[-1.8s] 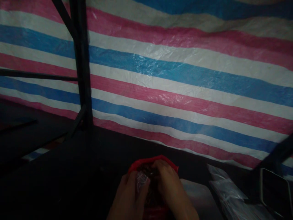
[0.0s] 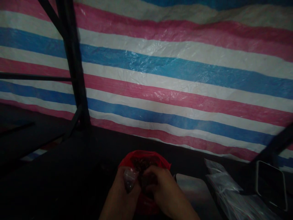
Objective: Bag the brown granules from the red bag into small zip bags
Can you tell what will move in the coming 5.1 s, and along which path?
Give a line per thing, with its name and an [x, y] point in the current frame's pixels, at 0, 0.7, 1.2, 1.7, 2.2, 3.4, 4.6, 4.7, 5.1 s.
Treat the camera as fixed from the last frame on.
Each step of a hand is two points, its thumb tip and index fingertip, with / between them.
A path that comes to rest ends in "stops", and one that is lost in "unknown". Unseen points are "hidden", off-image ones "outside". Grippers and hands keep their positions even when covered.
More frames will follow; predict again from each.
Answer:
small clear zip bag: [130, 179] [137, 178] [127, 179] [122, 173] [129, 177] [130, 174] [147, 169] [149, 169] [148, 174]
small clear plastic scoop cup: [147, 180] [143, 173] [152, 170] [144, 176] [145, 163] [144, 162] hidden hidden hidden
left hand: [139, 175]/[136, 170] [143, 172]/[143, 166] [133, 173]/[133, 172] [133, 175]/[129, 170] [141, 172]/[137, 169] [143, 168]/[138, 165] [149, 164]/[151, 162] [149, 162]/[151, 162] [145, 163]/[147, 162]
right hand: [154, 190]/[140, 179] [151, 179]/[131, 167] [159, 175]/[144, 162] [149, 181]/[140, 170] [150, 169]/[143, 158] [147, 168]/[141, 158] [159, 161]/[158, 156] [160, 161]/[160, 153] [157, 158]/[158, 153]

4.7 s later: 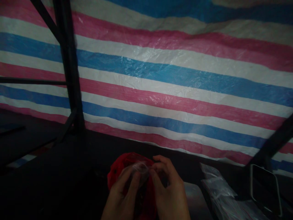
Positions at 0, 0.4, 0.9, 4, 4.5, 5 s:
small clear zip bag: [141, 175] [140, 181] [187, 198] [145, 196] [145, 190] [176, 190]
left hand: [141, 168]/[144, 168] [137, 169]/[140, 168] [124, 163]/[128, 169] unknown
right hand: [152, 167]/[153, 158] [149, 164]/[151, 158] [193, 185]/[190, 180] [144, 173]/[143, 169] [143, 172]/[146, 165] [182, 175]/[182, 168]

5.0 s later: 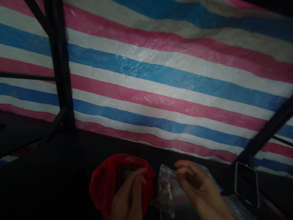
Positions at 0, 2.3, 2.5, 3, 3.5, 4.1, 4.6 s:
small clear zip bag: [166, 188] [100, 176] [97, 176] [95, 173] [123, 184] [128, 177] [127, 181]
small clear plastic scoop cup: [129, 174] [128, 174] [124, 176] [131, 177] [133, 171] [143, 169] [136, 172]
left hand: [137, 174]/[145, 171] [113, 174]/[109, 170] [110, 173]/[109, 170] [108, 169]/[105, 167] [125, 175]/[130, 170] [134, 171]/[133, 167] [128, 179]/[129, 171]
right hand: [173, 174]/[173, 168] [131, 179]/[123, 169] [128, 179]/[120, 167] [130, 181]/[124, 172] [136, 173]/[133, 164] [144, 174]/[140, 164] [144, 176]/[127, 166]

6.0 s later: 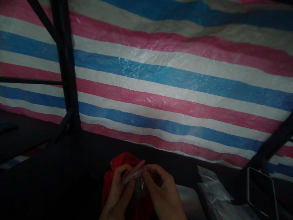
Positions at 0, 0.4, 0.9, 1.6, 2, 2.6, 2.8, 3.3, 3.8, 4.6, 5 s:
small clear zip bag: [137, 184] [139, 186] [185, 207] [187, 209] [187, 209] [160, 194] [159, 190] [155, 190] [154, 188] [179, 208] [184, 212]
left hand: [132, 175]/[131, 169] [131, 172]/[131, 171] [133, 171]/[134, 176] [127, 170]/[129, 178] [131, 174]/[133, 182] [157, 176]/[158, 180] [156, 174]/[156, 178] [149, 173]/[151, 174] [149, 175]/[151, 175] [149, 173]/[152, 171] [142, 169]/[144, 173]
right hand: [141, 170]/[138, 169] [144, 168]/[143, 175] [189, 187]/[188, 194] [199, 178]/[194, 183] [189, 182]/[184, 177] [168, 179]/[166, 162] [162, 176]/[162, 166] [159, 176]/[160, 163] [153, 175]/[156, 162] [180, 189]/[180, 175] [200, 172]/[195, 171]

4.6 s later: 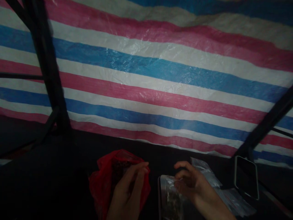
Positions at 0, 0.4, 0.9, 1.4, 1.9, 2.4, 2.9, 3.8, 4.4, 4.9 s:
small clear zip bag: [171, 197] [176, 200] [176, 200] [174, 200] [174, 201] [174, 198] [157, 175] [167, 159] stops
small clear zip bag: hidden hidden hidden hidden hidden hidden hidden [204, 179] [166, 168] [147, 160]
left hand: [142, 168]/[146, 166] [133, 164]/[137, 168] [132, 166]/[133, 174] [132, 167]/[131, 176] [135, 164]/[131, 178] [134, 168]/[137, 175] [166, 179]/[168, 180] [151, 176]/[151, 166] [160, 178]/[160, 174] [146, 180]/[146, 183]
right hand: [172, 180]/[172, 167] [191, 163]/[187, 162] [187, 173]/[182, 170] [182, 182]/[177, 179] [181, 182]/[177, 183] [181, 177]/[180, 186] [161, 176]/[165, 172] [200, 173]/[200, 168] [172, 166]/[170, 161] [148, 167]/[146, 165]

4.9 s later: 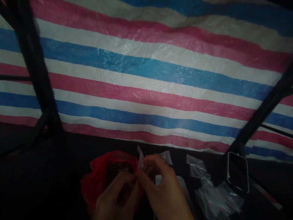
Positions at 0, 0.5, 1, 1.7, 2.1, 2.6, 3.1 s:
small clear zip bag: [141, 161] [133, 176] [120, 186] [95, 179] [96, 183] [97, 188] [108, 186]
small clear plastic scoop cup: [124, 172] hidden hidden [120, 174] [127, 177] [128, 186] [128, 174]
right hand: [141, 167]/[139, 165] [133, 179]/[126, 174] [124, 172]/[125, 166] [122, 174]/[114, 170] [136, 185]/[124, 176] [137, 195]/[124, 182] [131, 182]/[124, 168]

